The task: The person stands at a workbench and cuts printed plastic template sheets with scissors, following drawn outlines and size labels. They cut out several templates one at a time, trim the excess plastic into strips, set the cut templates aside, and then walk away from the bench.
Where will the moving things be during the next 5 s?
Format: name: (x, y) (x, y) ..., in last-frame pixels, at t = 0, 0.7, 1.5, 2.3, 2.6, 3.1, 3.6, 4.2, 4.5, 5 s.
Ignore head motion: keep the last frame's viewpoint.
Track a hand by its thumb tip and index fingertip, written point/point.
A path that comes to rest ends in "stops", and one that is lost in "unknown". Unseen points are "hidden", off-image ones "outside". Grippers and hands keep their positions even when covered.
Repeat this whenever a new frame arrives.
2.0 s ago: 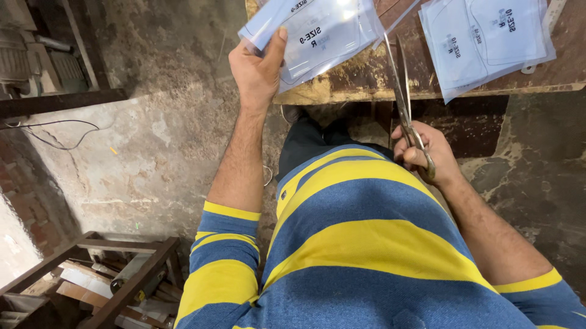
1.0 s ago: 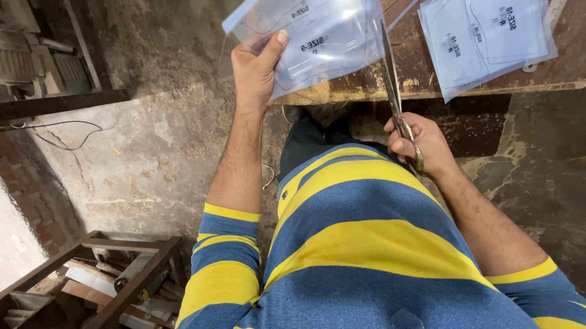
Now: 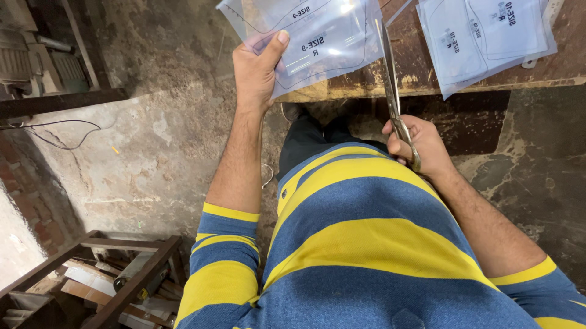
large metal scissors: (392, 99) (390, 95) (389, 93) (392, 87) (397, 79) (401, 74) (401, 70) (399, 67) (400, 67) (404, 63)
size-9 plastic template sheet: (307, 32) (311, 31) (314, 36) (323, 49) (329, 52) (335, 59) (337, 67) (336, 65) (335, 65) (341, 70)
left hand: (284, 35)/(286, 32) (288, 39)/(290, 37) (296, 50)/(298, 50) (304, 69)/(309, 67) (311, 76)/(316, 73) (314, 84)/(320, 81) (314, 91)/(319, 87) (314, 88)/(319, 82) (314, 89)/(318, 78) (316, 93)/(321, 85)
right hand: (388, 145)/(386, 134) (382, 143)/(383, 133) (375, 136)/(380, 128) (375, 127)/(380, 121) (376, 120)/(382, 111) (384, 117)/(379, 105) (383, 108)/(383, 102) (373, 108)/(377, 99) (376, 104)/(377, 93) (380, 97)/(380, 90)

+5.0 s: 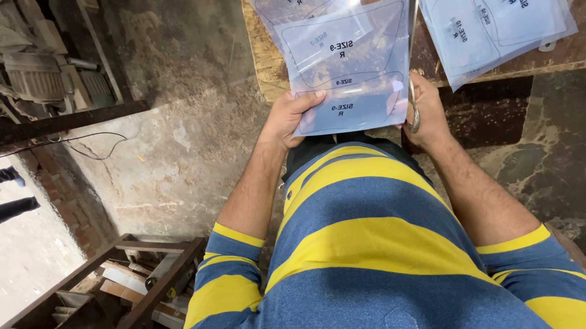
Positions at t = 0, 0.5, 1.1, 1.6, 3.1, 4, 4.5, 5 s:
large metal scissors: (410, 57) (408, 54) (408, 54) (413, 59) (413, 59) (443, 70) (532, 129) (497, 137)
size-9 plastic template sheet: (345, 69) (342, 65) (343, 71) (331, 67) (346, 70) (351, 61) (487, 34) (505, 18)
left hand: (321, 94)/(326, 86) (314, 93)/(321, 94) (309, 97)/(316, 98) (302, 92)/(311, 88) (311, 94)/(318, 96) (320, 81)/(321, 88) (448, 32)/(437, 27) outside
right hand: (386, 95)/(387, 86) (389, 100)/(391, 86) (387, 93)/(390, 83) (416, 101)/(394, 88) (387, 93)/(389, 85) (446, 113)/(418, 97) (519, 166)/(488, 140) (477, 167)/(463, 150)

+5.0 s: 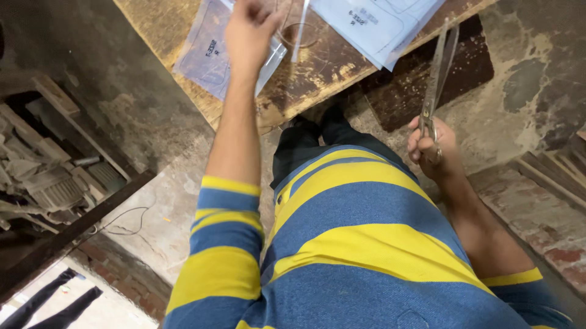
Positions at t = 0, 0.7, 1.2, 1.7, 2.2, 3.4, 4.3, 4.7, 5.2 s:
large metal scissors: (430, 99) (329, 88) (337, 85) (319, 52) (310, 40) (313, 97) (316, 96) (314, 92) (316, 86)
size-7 plastic template sheet: (220, 50) (244, 58) (243, 67) (253, 71) (272, 81) (229, 64) (232, 68) (237, 64) (243, 65)
left hand: (264, 17)/(245, 10) (232, 95)/(221, 91) (219, 112)/(200, 98) (227, 137)/(214, 119) (241, 165)/(244, 126) (234, 80)/(233, 62) (240, 82)/(240, 65) (249, 81)/(249, 64) (256, 84)/(257, 66)
right hand: (419, 136)/(410, 119) (333, 129)/(334, 113) (339, 120)/(337, 109) (318, 80)/(316, 82) (304, 98)/(306, 76) (325, 145)/(323, 121) (325, 145)/(329, 126) (327, 139)/(325, 120) (319, 133)/(325, 119)

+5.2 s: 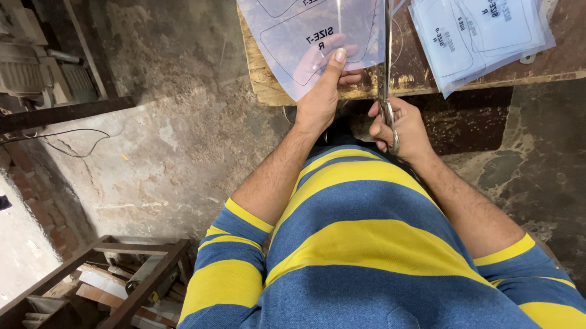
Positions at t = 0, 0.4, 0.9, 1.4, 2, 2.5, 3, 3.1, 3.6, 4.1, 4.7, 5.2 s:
large metal scissors: (384, 82) (391, 77) (392, 72) (394, 68) (403, 58) (404, 53) (454, 15) (458, 15) (450, 26) (447, 38) (397, 69) (318, 35)
size-7 plastic template sheet: (316, 32) (324, 30) (327, 33) (329, 38) (340, 44) (341, 48) (356, 62) (356, 60) (350, 54) (356, 55) (259, 26) (250, 20)
left hand: (339, 53)/(342, 37) (345, 62)/(350, 48) (347, 72)/(351, 60) (348, 84)/(352, 73) (352, 98)/(357, 89) (349, 106)/(353, 99) (335, 118)/(343, 112) (330, 118)/(338, 112) (313, 98)/(320, 91) (311, 89)/(318, 84) (253, 65)/(257, 59) (244, 70)/(249, 65)
right hand: (367, 125)/(373, 116) (376, 119)/(378, 110) (372, 115)/(377, 107) (377, 108)/(377, 103) (389, 97)/(380, 92) (390, 91)/(385, 92) (428, 52)/(425, 45) (422, 58)/(429, 39) (412, 65)/(425, 47) (412, 74)/(422, 57) (378, 101)/(390, 87) (324, 66)/(330, 43)

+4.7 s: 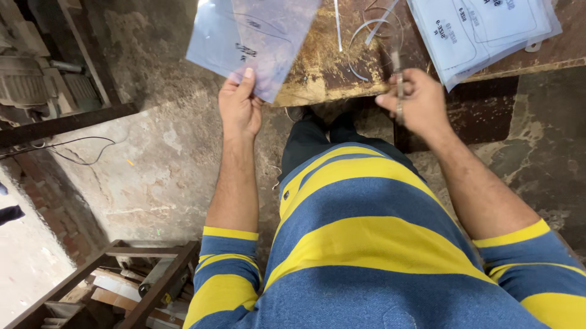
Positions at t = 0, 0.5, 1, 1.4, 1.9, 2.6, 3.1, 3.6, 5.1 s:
large metal scissors: (396, 66) (315, 34) (311, 39) stops
size-7 plastic template sheet: (254, 29) (244, 23) (290, 10) (413, 45) (489, 15) (493, 15) (537, 5) (552, 1) (518, 45)
stack of plastic template sheets: (482, 32) (482, 32) (482, 32) (482, 32) (482, 32) (517, 1) outside outside (539, 29)
thin plastic offcut strip: hidden hidden hidden hidden hidden hidden (425, 16) outside outside
left hand: (249, 69)/(253, 63) (241, 75)/(246, 69) (268, 58)/(275, 53) (372, 89)/(378, 82) (461, 52)/(434, 65) (451, 43)/(445, 41) (466, 24)/outside (456, 22)/outside (456, 64)/(457, 54)
right hand: (379, 99)/(390, 84) (321, 66)/(327, 42) (323, 74)/(331, 52) (420, 69)/(423, 65) (497, 51)/(539, 48) (513, 2)/outside (546, 7)/outside (545, 14)/outside outside

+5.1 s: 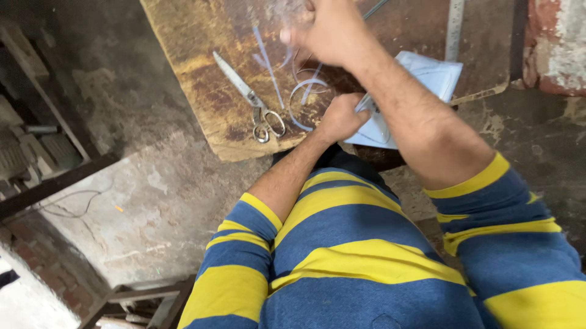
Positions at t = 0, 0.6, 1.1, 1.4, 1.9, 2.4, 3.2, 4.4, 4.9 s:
size-7 plastic template sheet: (417, 91) (364, 80) (347, 9) outside outside outside outside outside outside
stack of plastic template sheets: (417, 91) (362, 82) (343, 15) outside outside outside outside outside outside
steel ruler: (455, 27) (455, 27) outside outside outside outside outside outside hidden
green pen: (375, 9) (375, 9) (375, 9) (375, 9) (375, 9) (375, 9) (375, 9) outside hidden
thin plastic offcut strip: (273, 62) (264, 44) stops
left hand: (372, 110)/(374, 100) (336, 97)/(339, 86) (327, 29)/(329, 26) outside outside outside outside (235, 84)/(233, 82) (265, 100)/(237, 104)
right hand: (286, 26)/outside (455, 13)/(468, 2) outside outside outside outside outside outside (315, 66)/(337, 36)

